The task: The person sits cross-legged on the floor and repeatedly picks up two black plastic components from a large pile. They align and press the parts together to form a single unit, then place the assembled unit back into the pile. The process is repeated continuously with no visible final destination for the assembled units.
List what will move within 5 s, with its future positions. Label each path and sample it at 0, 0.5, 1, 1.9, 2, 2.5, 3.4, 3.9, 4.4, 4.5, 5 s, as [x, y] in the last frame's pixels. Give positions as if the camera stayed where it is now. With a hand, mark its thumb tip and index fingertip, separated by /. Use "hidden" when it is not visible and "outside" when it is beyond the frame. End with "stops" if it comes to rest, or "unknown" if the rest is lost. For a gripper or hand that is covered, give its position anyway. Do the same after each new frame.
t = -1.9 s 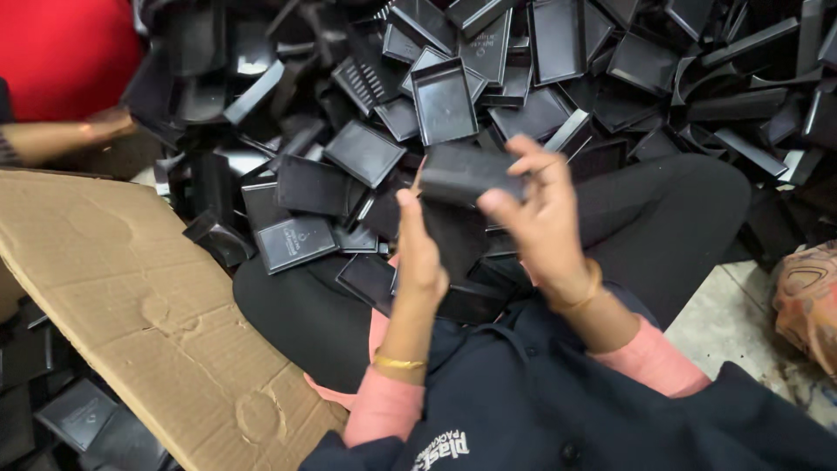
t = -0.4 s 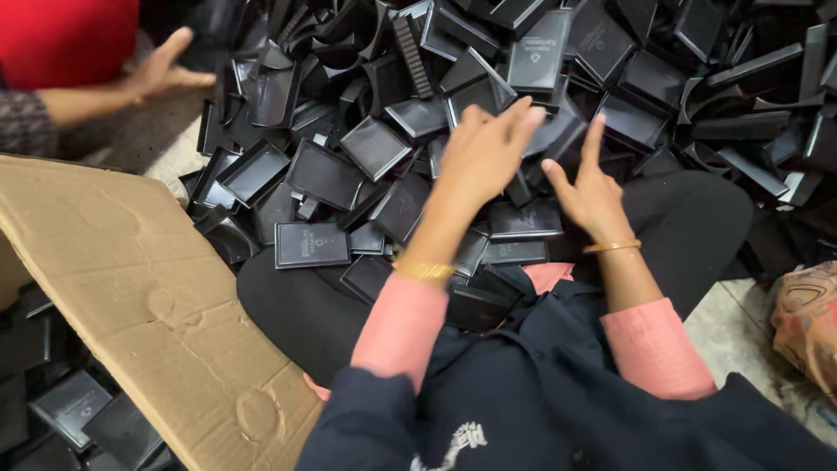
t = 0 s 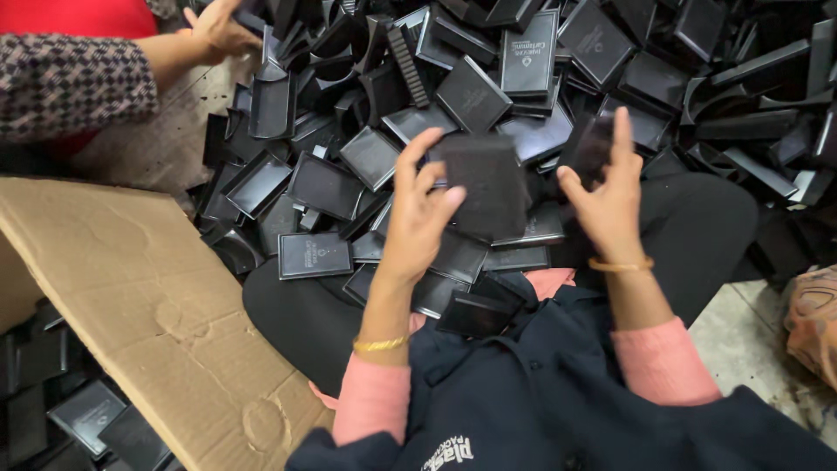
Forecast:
black ribbed plastic tray: [481, 183] [458, 225] [470, 254] hidden hidden hidden hidden hidden hidden hidden hidden
black plastic cover: [591, 147] [480, 212] [480, 245] hidden hidden hidden hidden hidden hidden hidden hidden
black ribbed plastic tray: hidden hidden hidden hidden hidden [461, 136] [485, 219] [476, 242] [180, 355] hidden hidden
black plastic cover: hidden hidden hidden [519, 141] [520, 150] [573, 190] [506, 227] [478, 231] [184, 345] hidden hidden
black ribbed plastic tray: hidden hidden hidden hidden hidden hidden [493, 76] [493, 76] [493, 76] [493, 76] [491, 99]
black plastic cover: hidden hidden hidden hidden hidden hidden [556, 182] [556, 182] [556, 182] [556, 182] [613, 174]
left hand: [460, 193]/[437, 145] [427, 194]/[452, 163] [446, 199]/[448, 210] [382, 152]/[398, 140] [437, 96]/[418, 67] [438, 181]/[457, 151] [454, 201]/[480, 167] [452, 195]/[435, 221] [240, 284]/[245, 270] [122, 386]/[115, 346] [481, 121]/[478, 93]
right hand: [559, 180]/[623, 116] [484, 249]/[491, 193] [493, 263]/[480, 226] [533, 175]/[512, 103] [542, 191]/[518, 119] [576, 219]/[588, 141] [503, 264]/[518, 206] [512, 261]/[506, 231] [551, 208]/[552, 170] [556, 202]/[560, 147] [585, 197]/[626, 129]

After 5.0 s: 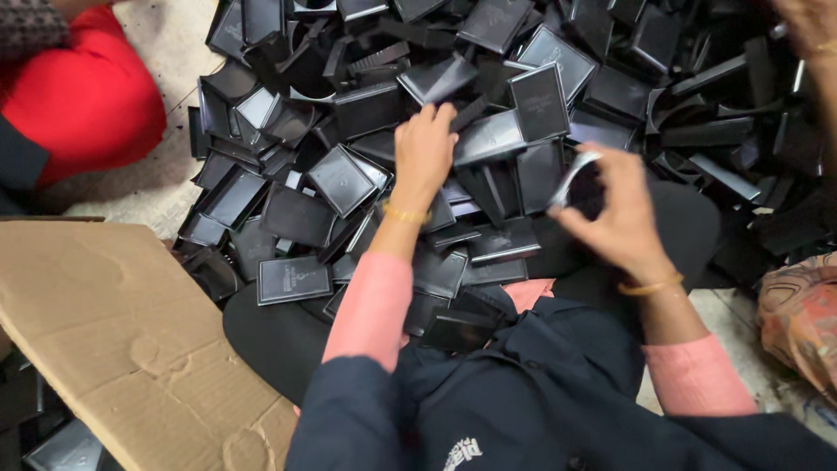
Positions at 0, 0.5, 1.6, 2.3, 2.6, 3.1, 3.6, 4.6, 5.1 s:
black ribbed plastic tray: [464, 115] [436, 260] [468, 303] [235, 384] hidden hidden hidden hidden hidden
black plastic cover: [582, 186] [460, 237] [476, 296] [240, 379] hidden hidden hidden hidden hidden
black ribbed plastic tray: hidden hidden hidden hidden hidden [413, 118] [455, 222] [436, 238] [447, 244]
black plastic cover: hidden [522, 178] [522, 178] [522, 178] [522, 167] [526, 182] [497, 214] [449, 231] [457, 243]
left hand: [457, 137]/[451, 110] [419, 223]/[447, 191] [423, 243]/[448, 245] [219, 342]/[233, 320] [331, 172]/[359, 153] [419, 141]/[419, 120] [445, 212]/[424, 159] [392, 205]/[423, 169] [415, 208]/[444, 188]
right hand: [560, 207]/[594, 141] [469, 282]/[487, 253] [513, 321]/[475, 281] [502, 243]/[487, 211] [497, 189]/[521, 140] [510, 213]/[548, 153] [515, 249]/[492, 186] [455, 290]/[464, 233] [471, 274]/[468, 227]

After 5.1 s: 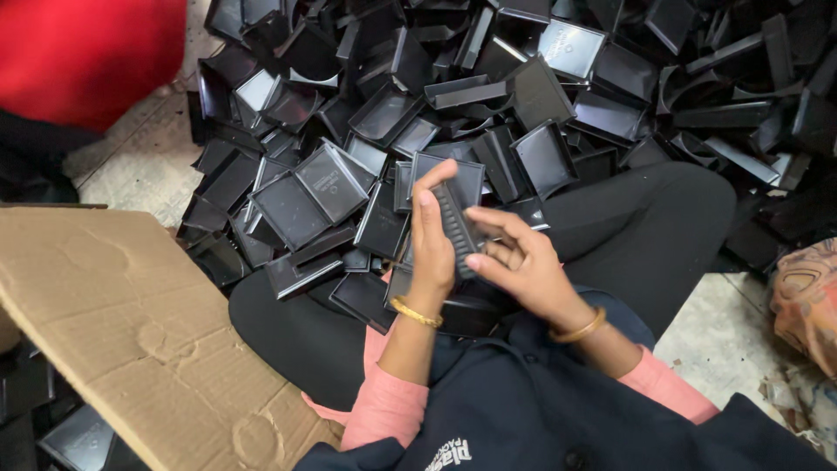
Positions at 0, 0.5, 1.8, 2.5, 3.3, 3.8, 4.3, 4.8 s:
black plastic cover: [463, 228] [473, 213] hidden hidden hidden hidden hidden hidden
black plastic cover: [447, 179] [447, 179] [452, 192] [480, 195] [483, 204] [497, 231] [186, 329] hidden
black ribbed plastic tray: hidden hidden hidden [540, 146] [505, 200] [509, 222] [192, 341] hidden
left hand: [420, 192]/[449, 172] [454, 221]/[437, 214] [447, 192]/[436, 163] [455, 200]/[461, 184] [485, 180]/[491, 134] [484, 165]/[482, 171] [215, 269]/[249, 266] [479, 143]/[470, 127]
right hand: [477, 259]/[474, 212] [491, 243]/[485, 213] [642, 47]/outside [563, 168]/[594, 89] [513, 222]/[516, 168] [517, 228]/[494, 201] [538, 192]/[537, 155] [639, 181]/[640, 149]

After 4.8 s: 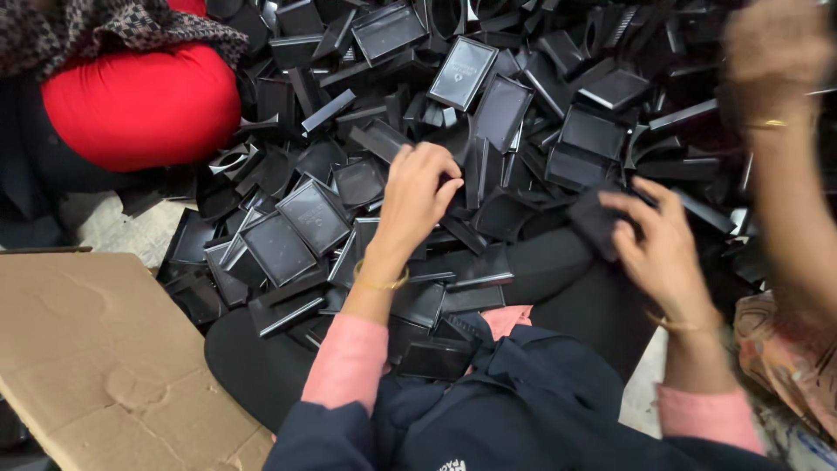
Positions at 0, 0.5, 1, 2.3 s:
black plastic cover: [442, 196] [459, 237] [465, 244] hidden
black ribbed plastic tray: [599, 222] [501, 224] [476, 240] hidden
left hand: [457, 188]/[448, 173] [409, 191]/[450, 170] [441, 203]/[471, 181] [413, 243]/[408, 228]
right hand: [609, 226]/[607, 196] [514, 262]/[526, 212] [487, 269]/[486, 225] [454, 102]/[455, 85]

